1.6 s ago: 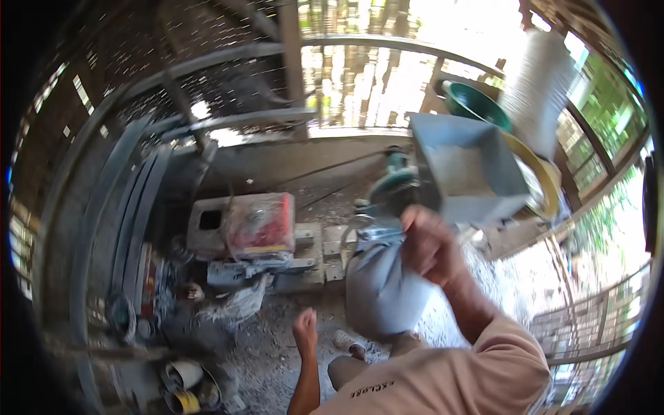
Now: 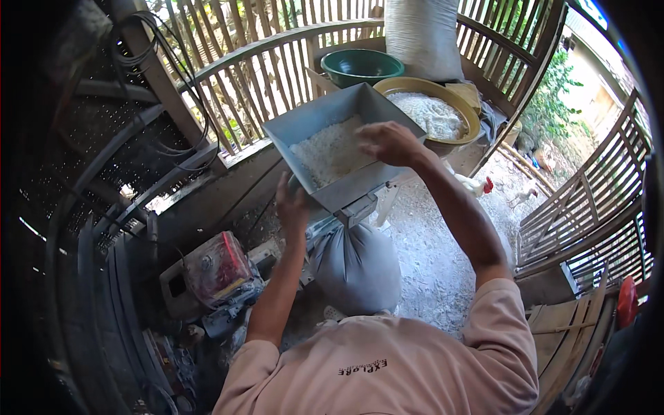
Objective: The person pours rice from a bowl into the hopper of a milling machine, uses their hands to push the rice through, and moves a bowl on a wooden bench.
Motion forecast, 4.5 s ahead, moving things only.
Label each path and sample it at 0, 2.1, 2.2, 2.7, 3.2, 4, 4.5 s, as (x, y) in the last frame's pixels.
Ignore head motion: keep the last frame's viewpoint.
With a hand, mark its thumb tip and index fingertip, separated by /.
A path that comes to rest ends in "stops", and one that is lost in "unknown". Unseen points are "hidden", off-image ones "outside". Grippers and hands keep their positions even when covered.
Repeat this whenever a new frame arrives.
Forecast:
pile of white rice grains: (330, 151) (322, 160) (340, 153) (335, 159) (337, 158) (348, 157) (333, 161)
left hand: (300, 191)/(283, 175) (301, 123)/(303, 121) (319, 119)/(321, 116) (310, 125)/(312, 123) (314, 125)/(315, 123) (315, 120)/(318, 101) (299, 123)/(303, 109)
right hand: (366, 136)/(362, 126) (341, 169)/(343, 169) (370, 166)/(370, 166) (345, 154)/(347, 153) (356, 154)/(353, 153) (339, 141)/(341, 137) (305, 136)/(306, 130)

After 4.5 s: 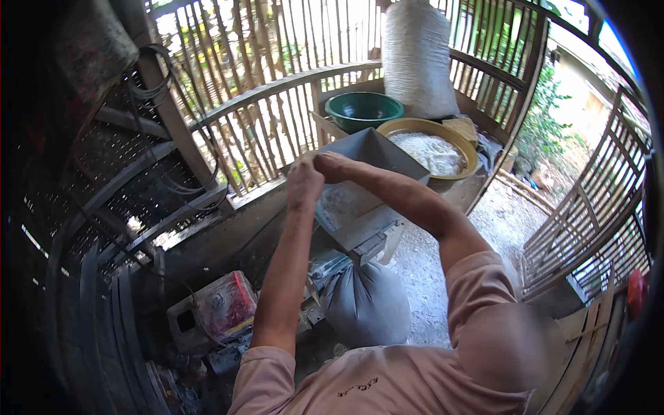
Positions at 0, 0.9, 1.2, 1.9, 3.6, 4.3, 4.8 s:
right hand: (313, 181)/(313, 175) (353, 192)/(359, 187) (326, 203)/(326, 196) (372, 200)/(368, 195) (357, 195)/(362, 193) (356, 213)/(354, 210) (379, 212)/(373, 212)

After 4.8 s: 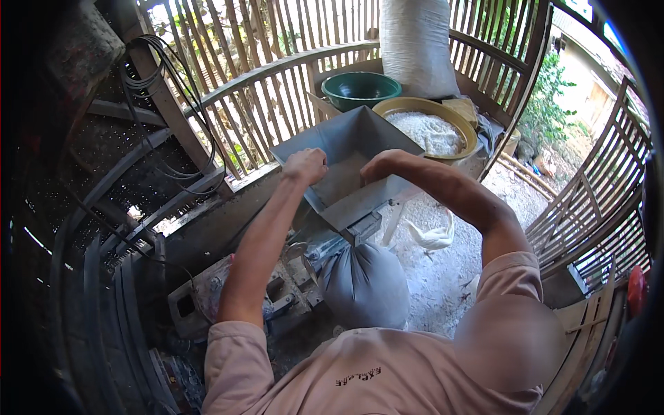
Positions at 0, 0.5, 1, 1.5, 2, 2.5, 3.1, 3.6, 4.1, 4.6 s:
pile of white rice grains: (341, 181) (351, 179) (355, 174) (339, 180) (339, 180) (339, 180) (339, 180) (339, 180) (358, 177) (360, 186)
left hand: (322, 169)/(320, 166) (337, 202)/(341, 198) (339, 184)/(340, 183) (382, 208)/(384, 191) (376, 209)/(387, 188) (374, 208)/(387, 185) (376, 208)/(383, 185) (340, 168)/(341, 159) (334, 168)/(337, 166) (323, 164)/(325, 147)
right hand: (370, 192)/(365, 192) (360, 176)/(361, 178) (368, 152)/(365, 151) (379, 217)/(377, 212) (365, 219)/(366, 212) (364, 219)/(365, 215) (370, 209)/(361, 208) (417, 144)/(413, 138) (364, 162)/(365, 160) (334, 190)/(330, 186)

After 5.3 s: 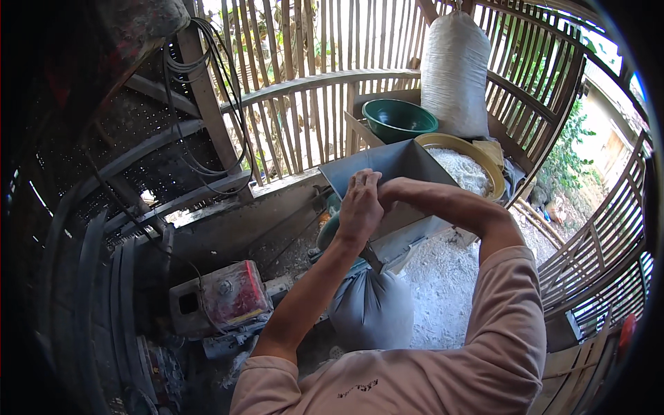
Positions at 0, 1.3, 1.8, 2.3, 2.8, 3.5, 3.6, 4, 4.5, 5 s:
pile of white rice grains: (395, 215) (383, 208) (378, 218) (383, 221) hidden hidden hidden (379, 220) (386, 215) (392, 219)
left hand: (368, 192)/(376, 174) (376, 190)/(383, 179) (361, 192)/(365, 181) (368, 191)/(373, 181) (364, 191)/(369, 179) (347, 191)/(356, 178) (353, 192)/(363, 180) (359, 193)/(367, 181) (364, 190)/(372, 180) (371, 192)/(376, 182)
right hand: (373, 210)/(367, 204) (399, 200)/(399, 199) (369, 217)/(367, 214) (384, 215)/(382, 212) (367, 212)/(360, 209) (362, 223)/(354, 221) (361, 222)/(354, 220) (386, 222)/(385, 223) (360, 211)/(356, 207) (381, 215)/(381, 214)

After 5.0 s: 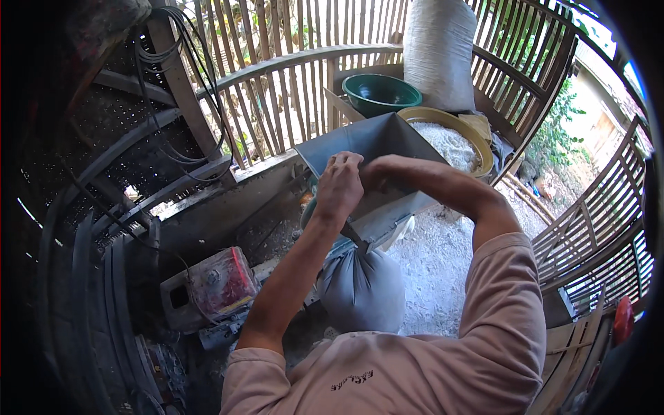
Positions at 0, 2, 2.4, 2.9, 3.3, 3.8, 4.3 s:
pile of white rice grains: (373, 197) (362, 208) (367, 196) (370, 203) (359, 210) (348, 213) (362, 210)
left hand: (348, 170)/(353, 160) (392, 210)/(403, 207) (346, 231)/(349, 233) (346, 224)/(353, 221) (349, 203)/(354, 193) (356, 202)/(360, 201) (345, 209)/(345, 208)
right hand: (362, 193)/(362, 192) (393, 183)/(391, 173) (396, 184)/(392, 173) (394, 184)/(388, 176) (394, 184)/(388, 176) (391, 184)/(385, 176) (397, 185)/(389, 177)

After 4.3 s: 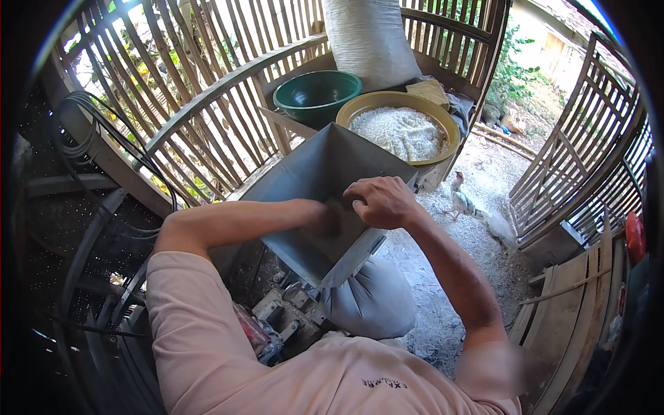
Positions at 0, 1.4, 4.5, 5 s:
right hand: (361, 204)/(350, 196) (353, 207)/(343, 201) (345, 205)/(339, 204) (352, 210)/(345, 204)

